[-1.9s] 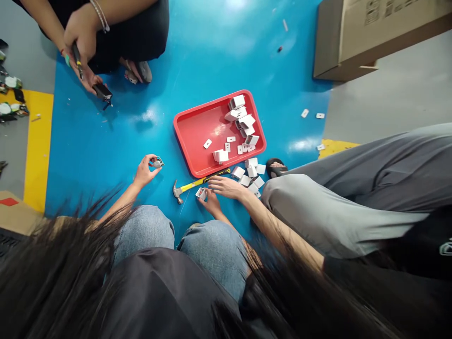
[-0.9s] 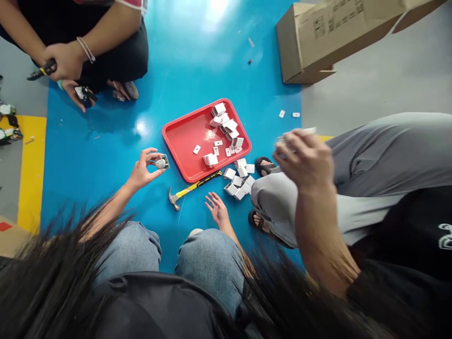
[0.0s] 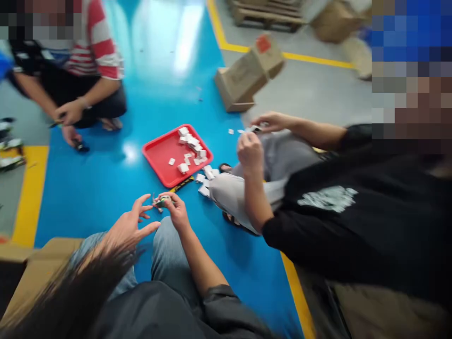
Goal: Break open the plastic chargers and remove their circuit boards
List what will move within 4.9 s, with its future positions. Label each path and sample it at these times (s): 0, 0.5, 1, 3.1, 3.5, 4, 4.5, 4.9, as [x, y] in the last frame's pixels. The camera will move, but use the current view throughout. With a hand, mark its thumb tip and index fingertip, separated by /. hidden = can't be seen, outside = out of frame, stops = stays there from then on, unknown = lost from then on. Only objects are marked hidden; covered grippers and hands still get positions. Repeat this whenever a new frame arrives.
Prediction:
small green circuit board: [161, 202] [100, 199] [124, 196] [129, 188] [129, 188] [146, 178] [153, 178] [158, 179]
black and yellow pliers: hidden outside outside [120, 199] [143, 216] [149, 218] [177, 223] [184, 217]
left hand: [156, 220]/[148, 196] [125, 290]/[125, 262] [120, 323]/[123, 285] [130, 200]/[130, 200] [132, 197]/[131, 199] [146, 182]/[146, 175] [183, 171]/[179, 163] [180, 174]/[181, 165]
right hand: [162, 200]/[158, 197] [96, 193]/[102, 194] [123, 196]/[124, 190] [130, 203]/[133, 194] [141, 223]/[142, 211] [144, 224]/[145, 218] [174, 226]/[177, 210] [181, 219]/[182, 204]

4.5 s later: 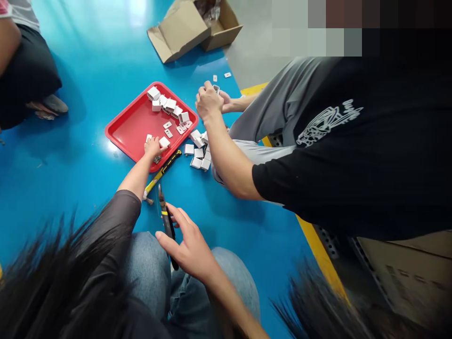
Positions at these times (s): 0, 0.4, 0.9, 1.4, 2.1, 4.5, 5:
small green circuit board: [131, 167] [137, 164] [146, 161] stops
black and yellow pliers: [167, 221] [173, 210] [136, 218] [107, 239] [110, 247] [139, 183] [146, 157]
white plastic charger: [164, 142] [161, 146] [95, 192] [56, 234] [56, 245] [99, 236] [108, 200]
left hand: [166, 148]/[159, 140] [161, 152]/[159, 141] [103, 195]/[100, 183] [61, 235]/[66, 225] [61, 245]/[67, 235] [108, 231]/[109, 228] [117, 205]/[112, 193]
right hand: [156, 233]/[158, 205] [165, 217]/[166, 193] [119, 233]/[112, 223] [91, 257]/[84, 257] [93, 266]/[87, 270] [155, 179]/[155, 180] [161, 160]/[160, 156]

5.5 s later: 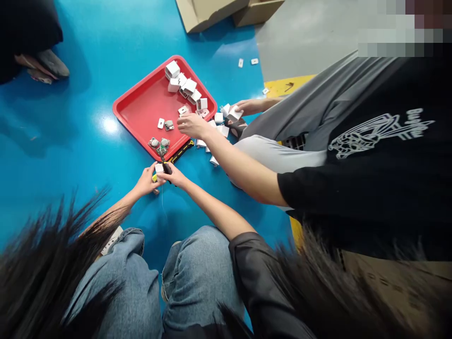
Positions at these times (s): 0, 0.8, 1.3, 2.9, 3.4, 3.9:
black and yellow pliers: [166, 168] [164, 150] [135, 141] hidden hidden [64, 195]
white plastic charger: [160, 169] [184, 178] stops
left hand: [165, 183]/[159, 164] [108, 171]/[90, 162] [107, 172]/[92, 164] unknown
right hand: [157, 176]/[160, 167] [162, 156]/[163, 146] [135, 147]/[137, 139] unknown

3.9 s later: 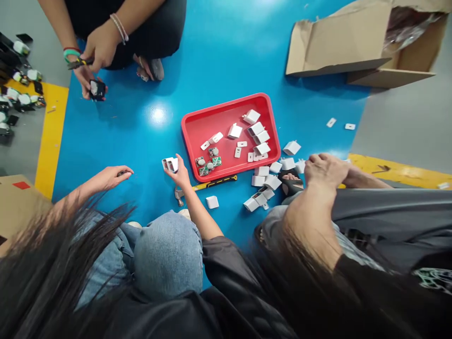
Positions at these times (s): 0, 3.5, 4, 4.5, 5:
black and yellow pliers: [124, 173] hidden hidden [142, 179] [145, 201]
white plastic charger: [170, 165] [139, 198] [139, 198] [141, 188] [129, 224]
white plastic charger: [174, 163] [163, 182] stops
white plastic charger: [166, 165] hidden hidden [31, 310] [109, 246]

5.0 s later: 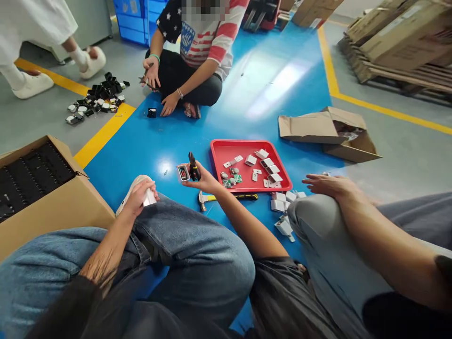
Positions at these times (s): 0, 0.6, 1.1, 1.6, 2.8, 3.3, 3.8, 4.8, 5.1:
black and yellow pliers: [194, 168] [179, 213] [173, 261] [169, 250] [176, 258] [165, 296] [172, 306] [210, 300] [204, 280]
white plastic charger: [184, 172] [154, 215] [151, 207] [163, 216] [172, 226] [128, 287] [135, 294] [173, 266] [170, 254]
white plastic charger: [149, 197] [155, 220] [149, 213] [152, 221] [164, 231] hidden hidden hidden hidden
left hand: [156, 183]/[152, 190] [155, 191]/[171, 199] [144, 201]/[157, 187] [155, 213]/[167, 193] [167, 222]/[175, 202] [129, 290]/[136, 263] [136, 302]/[145, 270] unknown
right hand: [181, 184]/[184, 170] [167, 228]/[173, 206] [174, 264]/[161, 250] [169, 256]/[157, 246] [178, 263]/[169, 268] [162, 306]/[164, 303] [170, 316]/[168, 313] [200, 312]/[202, 316] [197, 292]/[199, 295]

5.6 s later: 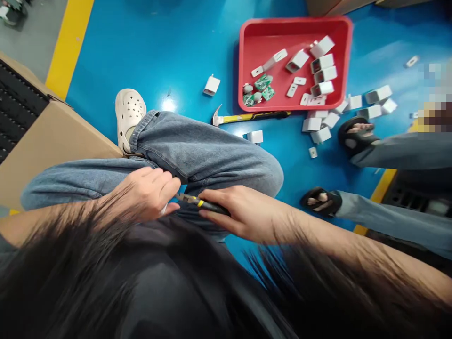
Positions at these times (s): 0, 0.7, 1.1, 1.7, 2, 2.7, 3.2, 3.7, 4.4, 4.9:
black and yellow pliers: [201, 203] [275, 167] [264, 113] [226, 81] [226, 78] [296, 89] [238, 103] [275, 147] [263, 131] [286, 134]
white plastic charger: [165, 206] [118, 166] [129, 161] [140, 156] [145, 154] [147, 143] [218, 83] [262, 141] [257, 130] [273, 124]
small green circuit board: hidden [234, 144] [218, 96] [219, 73] [221, 70] [278, 85] stops
left hand: [182, 204]/[176, 186] [138, 169]/[129, 157] unknown
right hand: [198, 213]/[200, 214] [264, 169]/[252, 172] [254, 114]/[256, 112] [229, 81]/[226, 77] [233, 76]/[227, 75] [277, 96]/[283, 95] [232, 110]/[226, 107] [267, 138]/[270, 144] [252, 134]/[262, 134] [265, 134]/[277, 132]

